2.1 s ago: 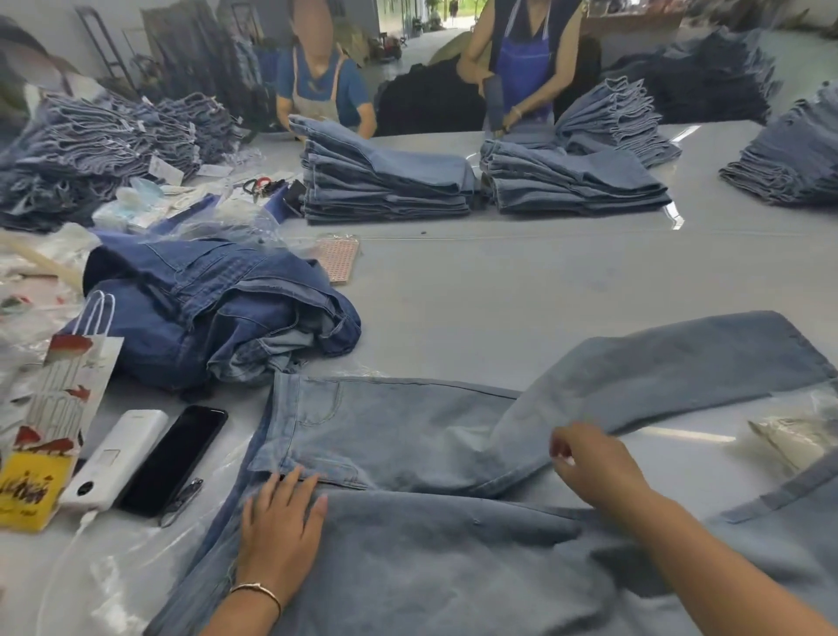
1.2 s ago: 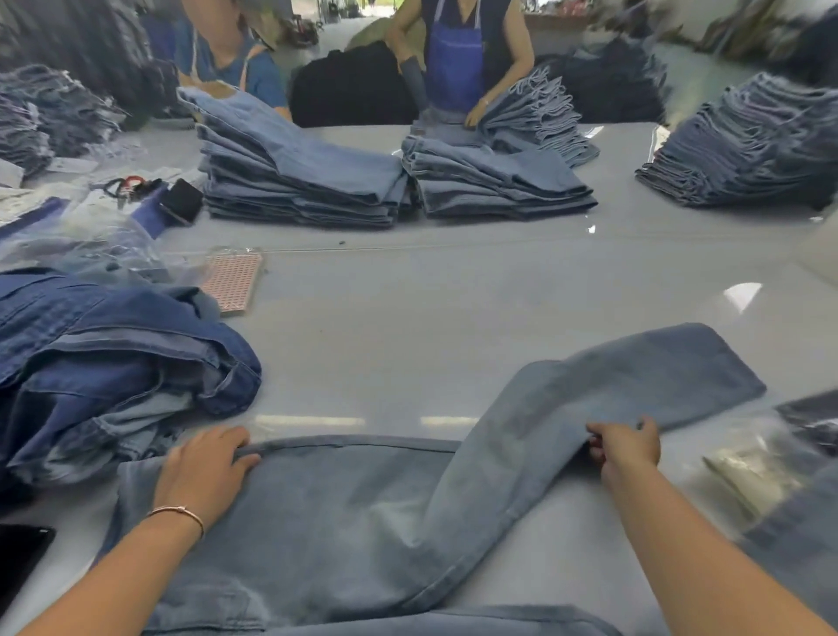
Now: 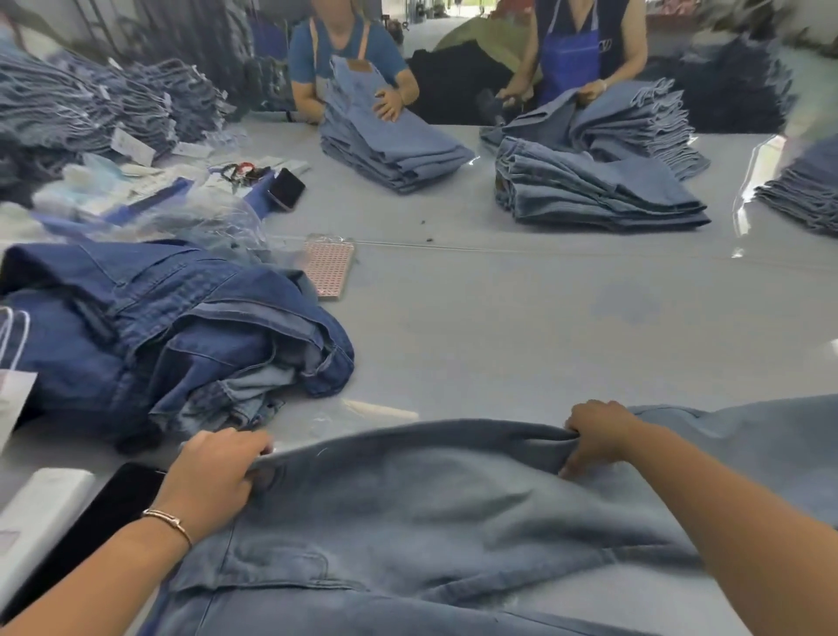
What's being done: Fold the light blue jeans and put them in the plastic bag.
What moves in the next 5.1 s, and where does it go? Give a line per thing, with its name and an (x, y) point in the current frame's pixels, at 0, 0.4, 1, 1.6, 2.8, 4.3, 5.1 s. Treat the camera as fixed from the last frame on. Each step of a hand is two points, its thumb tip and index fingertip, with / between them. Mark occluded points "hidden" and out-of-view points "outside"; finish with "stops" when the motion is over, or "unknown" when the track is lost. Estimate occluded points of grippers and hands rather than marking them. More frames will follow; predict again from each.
light blue jeans: (458, 538) (450, 585) outside outside outside outside outside
left hand: (227, 504)/(254, 471) (193, 493)/(222, 472) outside outside outside outside/(778, 614) (620, 546)/(588, 570)
right hand: (557, 470)/(578, 452) (671, 455)/(662, 450) outside outside outside outside outside

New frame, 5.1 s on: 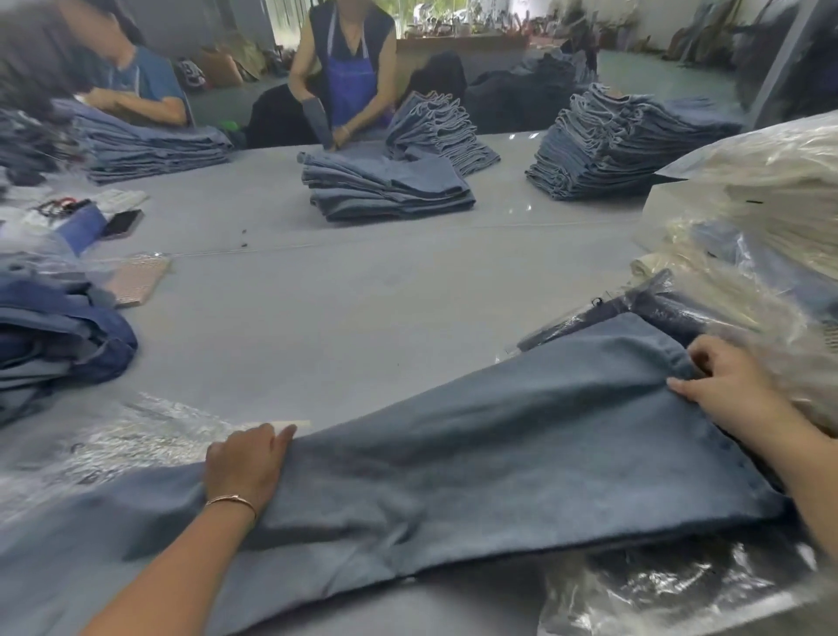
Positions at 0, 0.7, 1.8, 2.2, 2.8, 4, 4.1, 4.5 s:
light blue jeans: (380, 492) (340, 530) (309, 534) (212, 572) (215, 568) (147, 582) (155, 580) (162, 577)
left hand: (282, 426)/(267, 450) (231, 516)/(221, 485) (225, 559)/(250, 495) (256, 501)/(267, 504) (261, 514)/(269, 493) (159, 554)/(140, 521) (161, 574)/(148, 517) outside
right hand: (668, 386)/(684, 375) (641, 384)/(637, 310) (604, 368)/(594, 340) (332, 411)/(330, 365) (305, 480)/(318, 451) (316, 512)/(336, 458) (300, 518)/(325, 463) (132, 624)/(168, 561)

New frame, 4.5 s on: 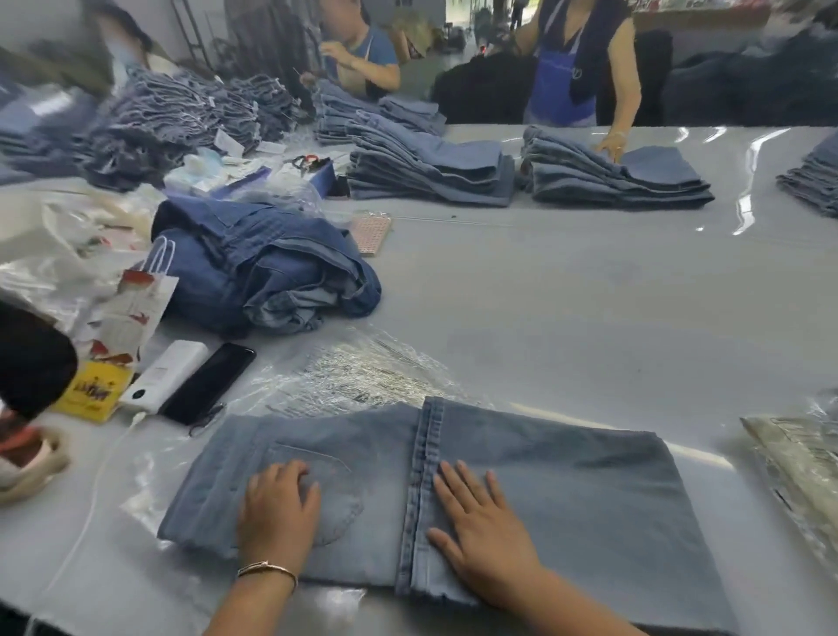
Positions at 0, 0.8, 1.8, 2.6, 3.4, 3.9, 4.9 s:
light blue jeans: (439, 505) (420, 500) (519, 513) (561, 512) (573, 509) (543, 512) (550, 553)
left hand: (311, 495)/(306, 480) (248, 474)/(209, 484) (523, 421)/(511, 440) (514, 485)/(497, 433) (491, 488)/(446, 446) (390, 480)/(387, 468) (360, 551)/(361, 522)
right hand: (429, 538)/(440, 493) (409, 521)/(433, 491) (476, 449)/(471, 408) (673, 515)/(692, 459) (551, 501)/(543, 466) (567, 492)/(561, 434) outside/(511, 505)

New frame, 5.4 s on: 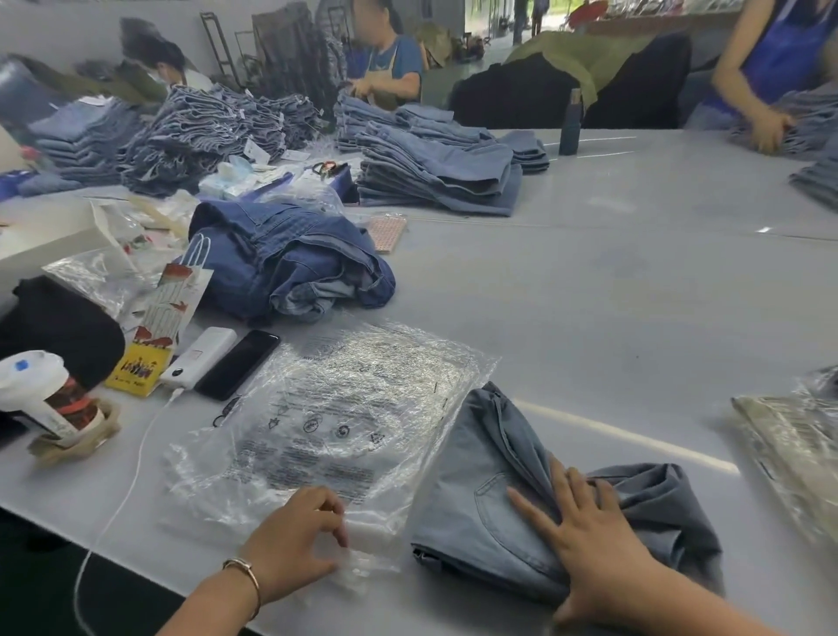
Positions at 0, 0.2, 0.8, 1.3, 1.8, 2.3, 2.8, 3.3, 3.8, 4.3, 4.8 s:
light blue jeans: (550, 511) (553, 510) (583, 470) (582, 481) (577, 462) (586, 452) (627, 452) (625, 446) (557, 451) (655, 460) (583, 442)
clear plastic bag: (334, 433) (334, 433) (334, 433) (334, 433) (347, 420) (353, 423) (376, 422) (395, 402) (359, 461) (401, 425) (428, 418)
left hand: (342, 556)/(350, 542) (349, 552)/(358, 534) (496, 520)/(506, 482) (447, 496)/(467, 476) (366, 518)/(371, 505) (370, 484)/(362, 497) (476, 478)/(481, 480) (458, 482)/(461, 487) (422, 480)/(430, 483) (479, 410)/(487, 416) (489, 430)/(488, 431)
right hand: (530, 615)/(508, 477) (537, 500)/(566, 404) (621, 454)/(601, 431) (573, 578)/(568, 458) (582, 478)/(554, 414) (593, 472)/(573, 416) (617, 449)/(631, 408) (605, 456)/(622, 416) (526, 477)/(543, 437) (639, 472)/(651, 438) (578, 467)/(586, 428)

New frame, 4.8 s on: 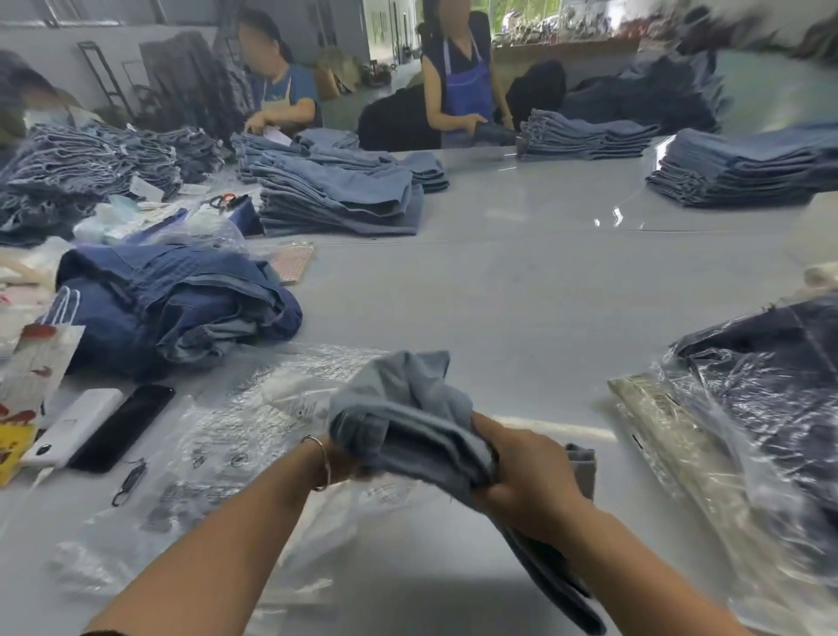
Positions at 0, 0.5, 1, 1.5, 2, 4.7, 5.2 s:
light blue jeans: (458, 452) (447, 534) (512, 483) (501, 516) (513, 471) hidden hidden
clear plastic bag: (327, 452) (339, 443) (425, 398) (405, 438) (477, 419) (471, 432) (460, 437)
left hand: (391, 453)/(387, 454) (430, 419)/(421, 435) (400, 402)/(416, 391) (527, 417)/(534, 415) (458, 462)/(483, 418) (400, 513)/(385, 451) (378, 549)/(386, 509)
right hand: (452, 479)/(463, 437) (462, 537)/(426, 496) (485, 464)/(496, 422) (465, 510)/(468, 468) (464, 455)/(477, 450) unknown

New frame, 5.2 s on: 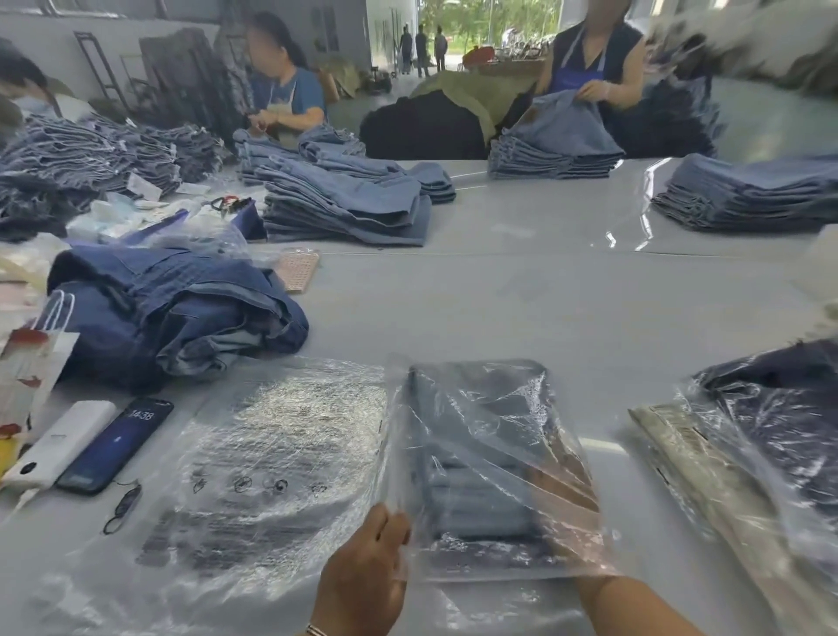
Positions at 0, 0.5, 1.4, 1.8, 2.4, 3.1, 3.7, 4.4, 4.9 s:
light blue jeans: hidden (480, 466) (486, 468) (486, 468) (486, 468) (486, 468) (478, 465) (609, 408) outside
clear plastic bag: (491, 472) (479, 492) (489, 519) (468, 520) (458, 514) (477, 513) (478, 481) (618, 413) outside
left hand: (400, 592)/(412, 549) (384, 611)/(349, 601) (351, 613)/(341, 633) (334, 610)/(325, 622) (325, 593)/(312, 614) (304, 593)/(298, 609) (448, 493)/(418, 523) (605, 441)/(569, 438) outside/(834, 480)

